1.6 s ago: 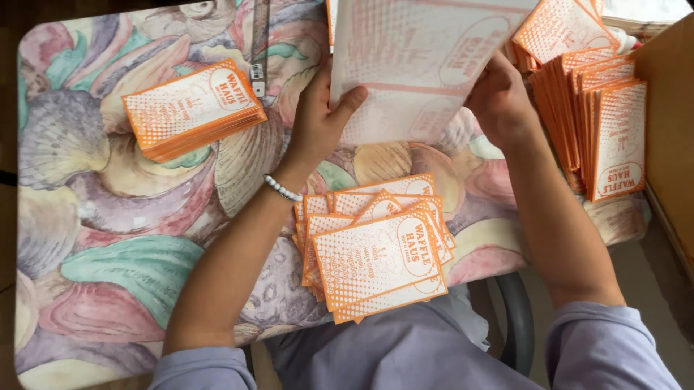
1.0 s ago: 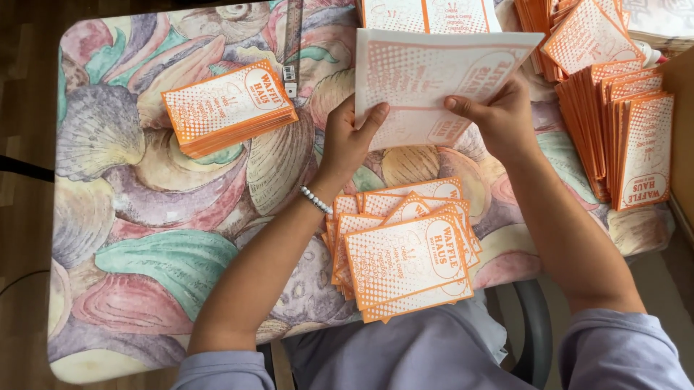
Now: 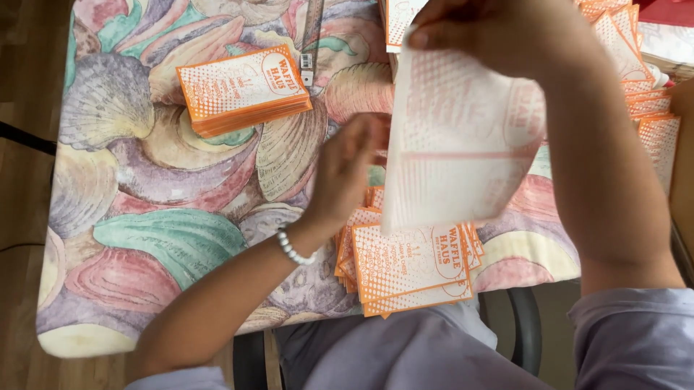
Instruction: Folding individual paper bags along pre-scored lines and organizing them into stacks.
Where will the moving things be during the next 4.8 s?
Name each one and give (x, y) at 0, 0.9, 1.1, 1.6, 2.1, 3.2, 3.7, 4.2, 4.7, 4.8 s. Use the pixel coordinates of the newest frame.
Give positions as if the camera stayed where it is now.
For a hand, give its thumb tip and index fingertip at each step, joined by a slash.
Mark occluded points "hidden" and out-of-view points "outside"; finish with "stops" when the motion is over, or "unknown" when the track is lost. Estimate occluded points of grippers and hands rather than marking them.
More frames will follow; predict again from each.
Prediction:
orange and white printed paper bag: (461, 146) (413, 177) stops
left hand: (374, 128)/(383, 130) (359, 154)/(361, 125) (358, 153)/(360, 123) (364, 154)/(363, 125) (365, 158)/(363, 126) (366, 157)/(360, 121) (365, 158)/(358, 117) (367, 160)/(354, 108) (366, 156)/(361, 117) (365, 156)/(361, 117)
right hand: (413, 44)/(412, 38) (366, 118)/(363, 116) (372, 113)/(362, 109) (375, 114)/(371, 111) (369, 114)/(365, 110) (387, 132)/(376, 125) (382, 131)/(374, 125) (382, 133)/(368, 124) (377, 126)/(384, 129) (376, 126)/(384, 128)

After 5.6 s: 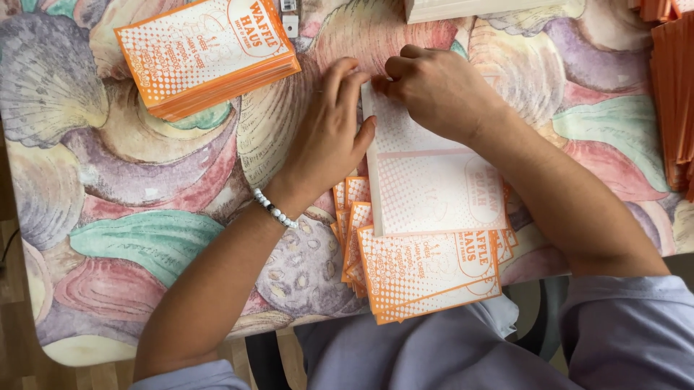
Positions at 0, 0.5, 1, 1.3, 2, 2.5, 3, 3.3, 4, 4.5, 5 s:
left hand: (375, 120)/(370, 78) (385, 111)/(393, 77) (388, 116)/(396, 75) (387, 119)/(401, 75) (387, 118)/(406, 76) (389, 113)/(409, 76) (389, 112)/(415, 74) (389, 112)/(411, 74) (380, 100)/(387, 97) (386, 106)/(397, 90) (402, 112)/(393, 73)
right hand: (396, 87)/(390, 91) (495, 71)/(468, 70) (483, 93)/(459, 80) (467, 90)/(464, 88) (475, 95)/(450, 83) (475, 90)/(441, 77) (475, 89)/(438, 75) (481, 87)/(464, 78) (488, 97)/(475, 82) (470, 95)/(446, 85) (489, 65)/(498, 33)

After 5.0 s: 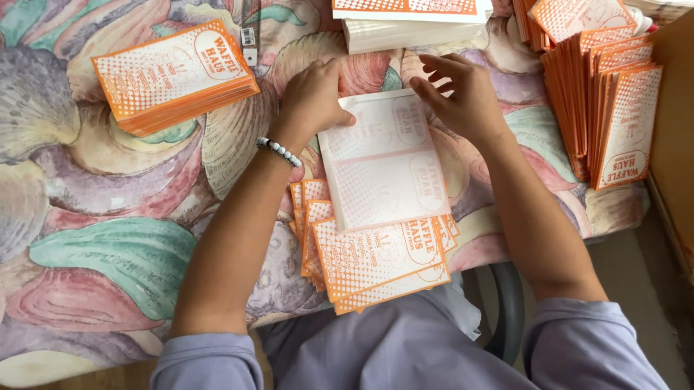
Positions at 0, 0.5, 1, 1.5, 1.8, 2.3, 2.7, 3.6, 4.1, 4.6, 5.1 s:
orange and white printed paper bag: (383, 158) (395, 113) (417, 75) (406, 111) (389, 110) (351, 85) (373, 68) (354, 84) (341, 93) (320, 116) (336, 134)
left hand: (352, 127)/(341, 94) (362, 70)/(341, 39) (347, 80)/(348, 72) (326, 70)/(332, 51) (328, 72)/(328, 46) (341, 83)/outside (311, 58)/(300, 38) (311, 59)/(305, 54) (301, 54)/(301, 56) (274, 52)/(264, 58) (263, 43)/(255, 49)
right hand: (413, 82)/(419, 59) (420, 93)/(430, 57) (450, 78)/(469, 33) (449, 84)/(447, 78) (447, 119)/(434, 81) (353, 67)/outside (388, 45)/outside (399, 54)/(417, 32) (392, 69)/(415, 50) (397, 91)/(425, 6) (474, 12)/outside

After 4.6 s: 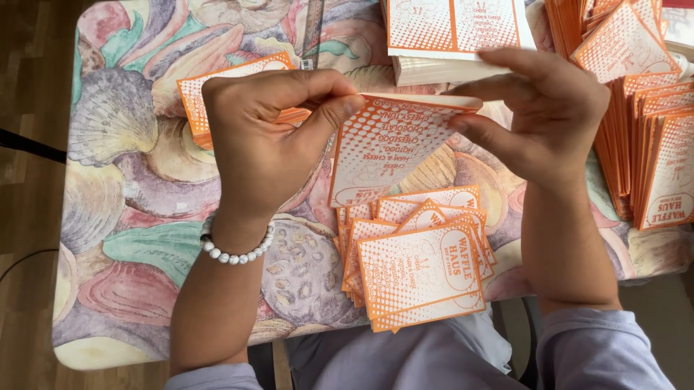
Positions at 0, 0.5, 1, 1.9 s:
orange and white printed paper bag: (388, 144) (404, 161) (384, 80) (412, 129)
left hand: (362, 91)/(353, 96) (350, 83)/(345, 88) (365, 83)/(361, 90) (383, 163)/(384, 132)
right hand: (455, 126)/(488, 56) (530, 61)/(544, 27) (373, 113)/(379, 112) (401, 168)/(388, 165)

